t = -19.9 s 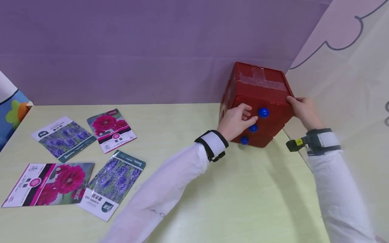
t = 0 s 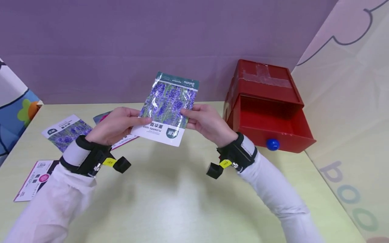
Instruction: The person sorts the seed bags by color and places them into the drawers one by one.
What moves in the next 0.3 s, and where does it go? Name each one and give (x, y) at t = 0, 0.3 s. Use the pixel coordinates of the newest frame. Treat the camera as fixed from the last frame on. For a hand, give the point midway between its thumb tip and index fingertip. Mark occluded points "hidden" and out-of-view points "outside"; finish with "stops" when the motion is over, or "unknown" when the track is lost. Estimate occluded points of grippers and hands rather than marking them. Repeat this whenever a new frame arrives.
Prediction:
purple lavender seed packet: (167, 109) (174, 106)
right hand: (181, 109) (189, 105)

